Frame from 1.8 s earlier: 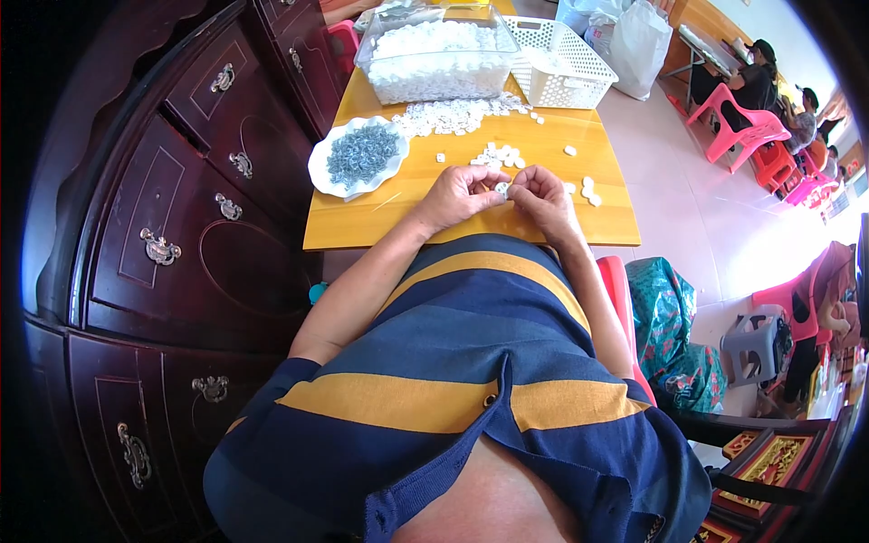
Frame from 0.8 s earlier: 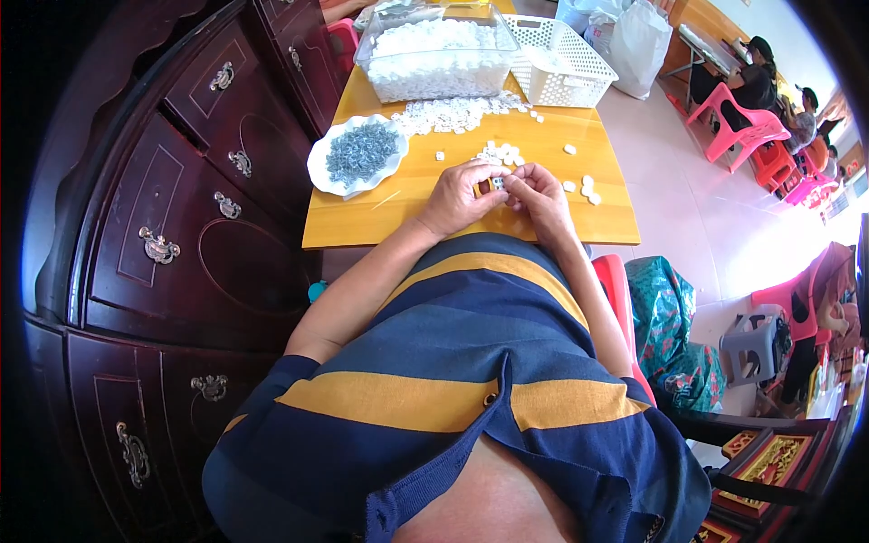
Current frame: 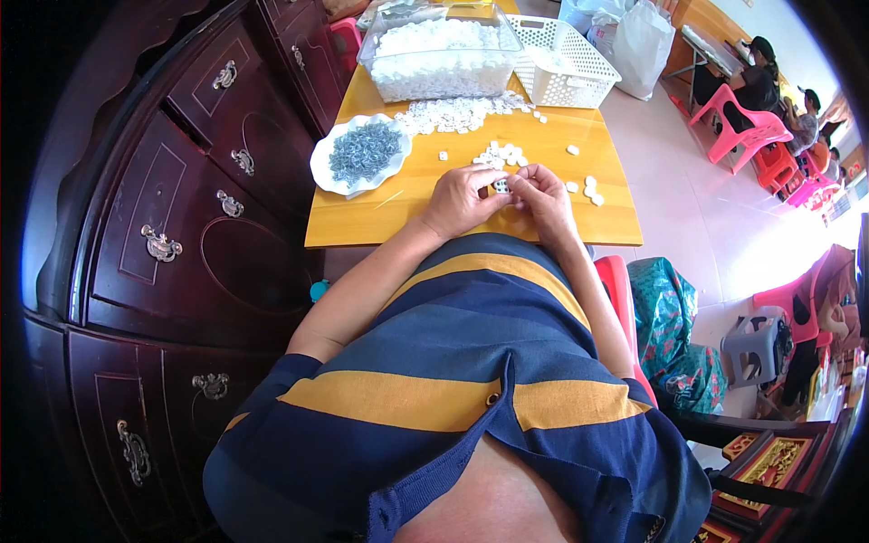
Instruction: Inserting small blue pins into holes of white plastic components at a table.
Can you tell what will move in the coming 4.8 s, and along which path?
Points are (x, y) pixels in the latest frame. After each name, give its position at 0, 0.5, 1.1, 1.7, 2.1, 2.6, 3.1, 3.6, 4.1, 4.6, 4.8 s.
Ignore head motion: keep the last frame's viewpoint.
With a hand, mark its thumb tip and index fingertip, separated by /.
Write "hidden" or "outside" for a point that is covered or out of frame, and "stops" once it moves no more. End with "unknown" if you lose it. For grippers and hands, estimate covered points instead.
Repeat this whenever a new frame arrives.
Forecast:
white plastic component assembly: (501, 186) (504, 188) (501, 190) (499, 191) (499, 193) (505, 198) (510, 203) (523, 214) (534, 222) (527, 218) (526, 220)
left hand: (508, 198)/(507, 178) (510, 202)/(510, 182) (506, 202)/(510, 182) (507, 203)/(510, 184) (503, 202)/(508, 185) (507, 204)/(510, 186) (524, 204)/(524, 188) (535, 202)/(541, 183) (544, 208)/(548, 186) (534, 195)/(539, 186) (533, 196)/(537, 189)
right hand: (512, 178)/(515, 181) (517, 181)/(518, 181) (514, 184)/(516, 183) (517, 185)/(516, 183) (512, 187)/(514, 182) (520, 186)/(522, 186) (548, 185)/(548, 187) (570, 191)/(570, 193) (548, 196)/(552, 194) stops

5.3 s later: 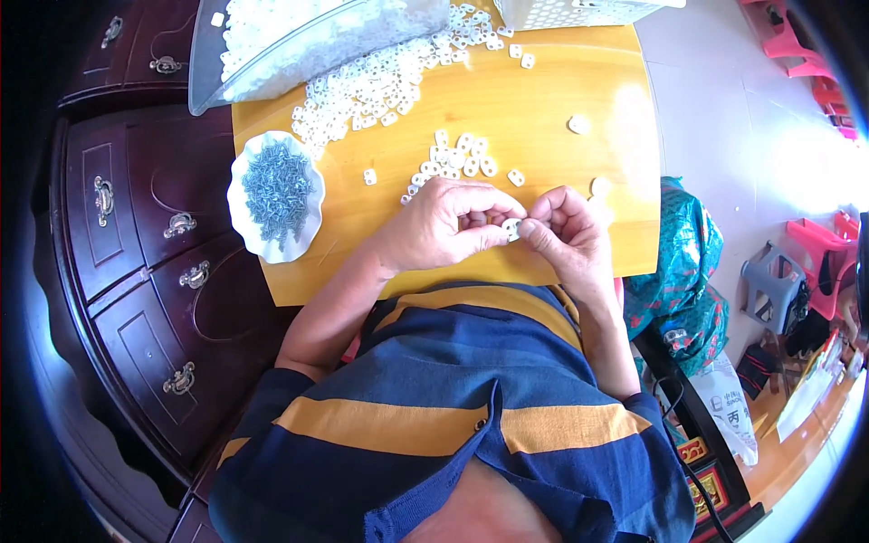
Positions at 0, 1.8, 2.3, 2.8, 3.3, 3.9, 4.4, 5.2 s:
white plastic component assembly: (512, 229) (553, 247) stops
left hand: (507, 239)/(517, 214) (264, 203)/(262, 189) (239, 242)/(256, 233) (246, 229)/(262, 225) (244, 211)/(259, 210) (371, 218)/(374, 205) (430, 197)/(431, 191) (455, 267)/(451, 264)
right hand: (524, 224)/(532, 216) (612, 233)/(617, 232) (662, 191)/(646, 192) (659, 193)/(645, 196) (658, 191)/(642, 194) (665, 198)/(671, 190) (614, 236)/(614, 228) (474, 259)/(470, 262)

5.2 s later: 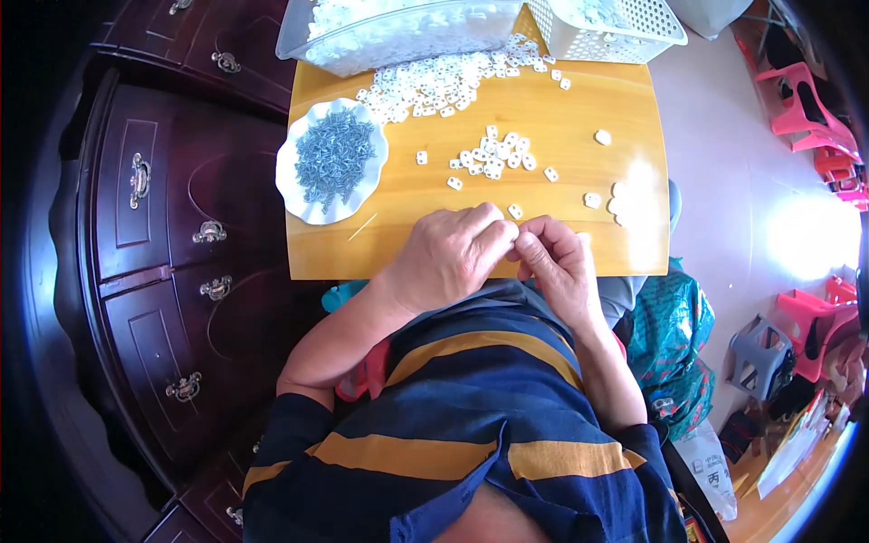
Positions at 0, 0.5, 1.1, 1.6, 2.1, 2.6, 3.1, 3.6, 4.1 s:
small white two-hole plastic piece: (516, 210) (516, 210) (516, 210) (516, 210) (516, 210) (516, 210) (512, 212) (505, 222) (507, 230)
left hand: (505, 240)/(502, 236) (496, 241)/(494, 242) (501, 225)/(492, 229) (492, 224)/(488, 225) (497, 212)/(492, 218) (462, 209)/(461, 216) (460, 218)/(459, 222) (471, 216)/(471, 219) (496, 222)/(493, 221)
right hand: (520, 237)/(514, 244) (511, 246)/(507, 250) (512, 235)/(515, 235) (503, 234)/(508, 235) (514, 216)/(518, 220) (518, 183)/(521, 181) (514, 215)/(527, 207) (510, 229)/(518, 224) (507, 235)/(511, 225)

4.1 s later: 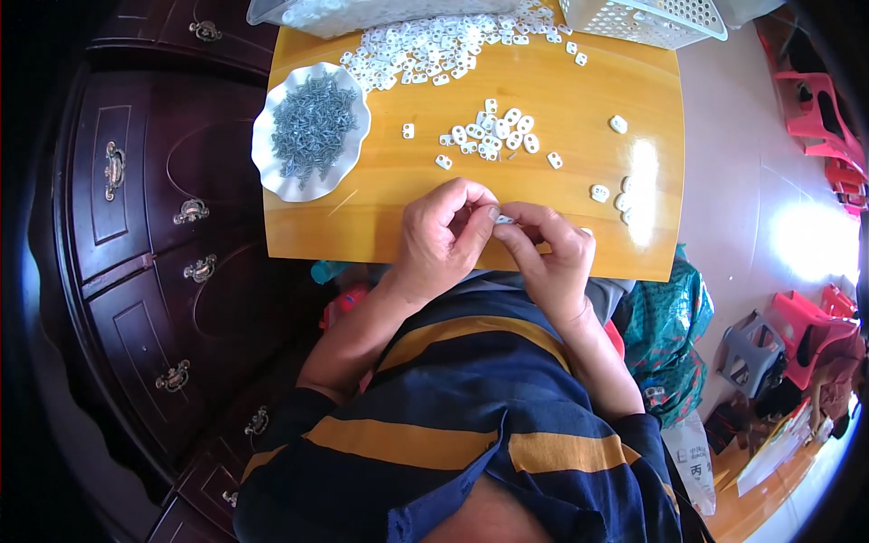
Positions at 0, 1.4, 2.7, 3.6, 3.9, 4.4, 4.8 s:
white oval plastic shell: hidden hidden (460, 134) (460, 134) (460, 134) (458, 140) (475, 195)
left hand: (492, 209)/(489, 208) (497, 210)/(494, 210) (493, 212)/(488, 213) (473, 188)/(468, 171) (455, 147)/(453, 124) (458, 140)/(448, 139) (471, 198)/(480, 187)
right hand: (504, 225)/(509, 213) (520, 214)/(516, 210) (512, 218)/(513, 214) (516, 218)/(517, 214) (514, 218)/(516, 214) (513, 218)/(515, 214) (523, 215)/(521, 209)

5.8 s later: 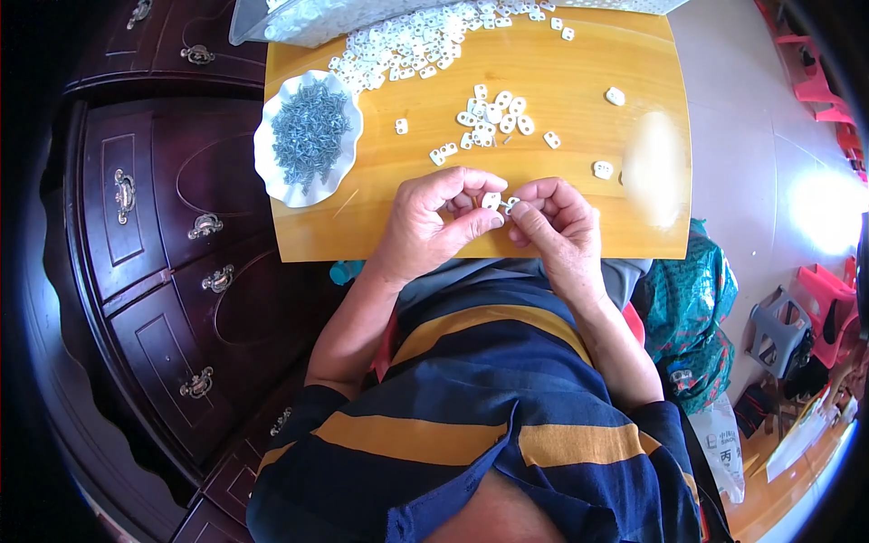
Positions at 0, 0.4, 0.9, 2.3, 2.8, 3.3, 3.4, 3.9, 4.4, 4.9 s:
small white two-hole plastic piece: (512, 204) (511, 207) (503, 211) (506, 206) (513, 209) (561, 200) (587, 201) (618, 196) stops
white oval plastic shell: (492, 201) (490, 202) (497, 209) (505, 206) (511, 209) (561, 200) (587, 201) (618, 196) stops
small white two-hole plastic piece: (551, 138) (551, 138) (551, 138) (551, 138) (551, 138) (551, 138) (551, 138) (551, 138) (551, 138) (589, 154)
left hand: (493, 215)/(497, 185) (492, 217)/(498, 188) (499, 225)/(506, 198) (513, 218)/(518, 188) (516, 217)/(523, 191) (517, 215)/(519, 178) (498, 202)/(501, 168) (501, 176)/(505, 141) (520, 167)/(529, 143) (527, 168)/(537, 138)
right hand: (519, 205)/(517, 198) (515, 207)/(516, 200) (515, 211)/(510, 207) (527, 200)/(510, 209) (532, 204)/(515, 213) (581, 196)/(566, 202) (603, 198)/(596, 208) (641, 190)/(642, 195) (561, 142)/(570, 138) (556, 140)/(565, 137)

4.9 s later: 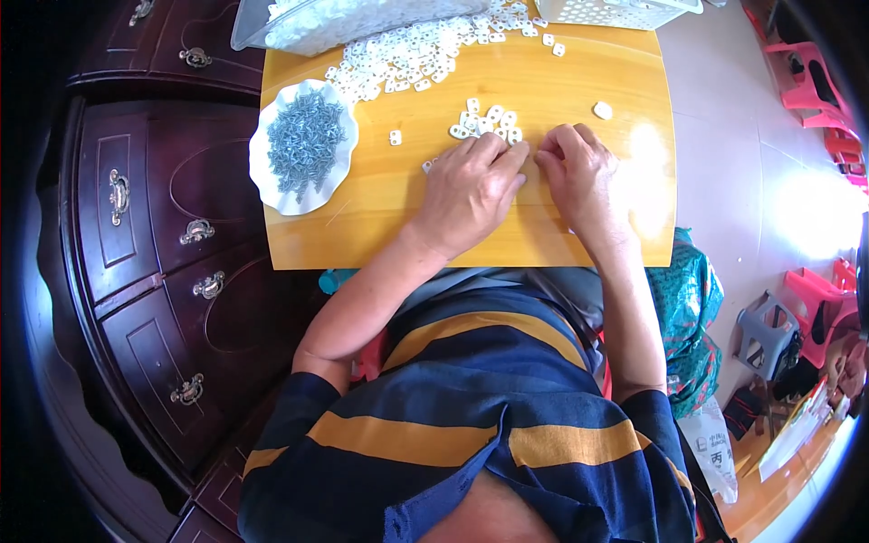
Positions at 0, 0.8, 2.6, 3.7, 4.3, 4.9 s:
small white two-hole plastic piece: (576, 166) (634, 195) (515, 223) (517, 218) (511, 222) (510, 221)
left hand: (516, 180)/(525, 151) (520, 214)/(528, 178) (506, 228)/(502, 222) (497, 219)/(501, 211) stops
right hand: (544, 152)/(553, 150) (645, 191)/(644, 178) (520, 228)/(522, 222) (525, 219)/(519, 208) (516, 224)/(514, 213) (517, 223)/(521, 216)

